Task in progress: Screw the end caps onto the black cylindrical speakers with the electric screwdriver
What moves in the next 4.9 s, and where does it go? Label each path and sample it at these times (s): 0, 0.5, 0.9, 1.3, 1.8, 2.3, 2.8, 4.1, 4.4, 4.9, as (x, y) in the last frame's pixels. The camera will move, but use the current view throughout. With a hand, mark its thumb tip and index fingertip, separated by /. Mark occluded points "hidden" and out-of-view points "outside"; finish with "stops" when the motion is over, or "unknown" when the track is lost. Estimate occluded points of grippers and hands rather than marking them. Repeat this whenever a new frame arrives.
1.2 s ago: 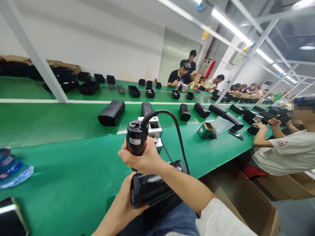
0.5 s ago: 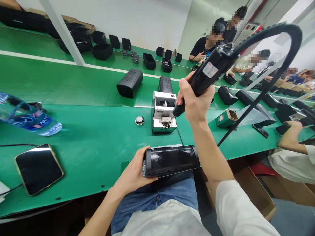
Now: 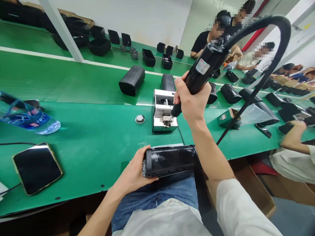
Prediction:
black electric screwdriver: (198, 77) (206, 73) (210, 79) (211, 95) (176, 113) (177, 113) (249, 84) (242, 89) (250, 99) (221, 118)
black cylindrical speaker: (171, 161) (172, 161) (173, 161) (173, 161) (166, 164) (165, 163) (172, 161) (171, 162) (171, 162) (166, 162)
left hand: (155, 175)/(151, 147) (155, 176)/(151, 147) (156, 175)/(151, 147) (156, 176)/(152, 147) (152, 172)/(149, 148) (151, 169)/(148, 147) (154, 174)/(151, 148) (155, 174)/(152, 148) (154, 174)/(151, 148) (148, 171)/(146, 148)
right hand: (174, 74)/(181, 86) (179, 68)/(184, 83) (179, 75)/(188, 87) (185, 89)/(195, 96) (143, 119)/(162, 119) (144, 128)/(165, 123) (202, 82)/(209, 86) (209, 85)/(220, 90) (221, 97)/(232, 95) (197, 116)/(204, 122)

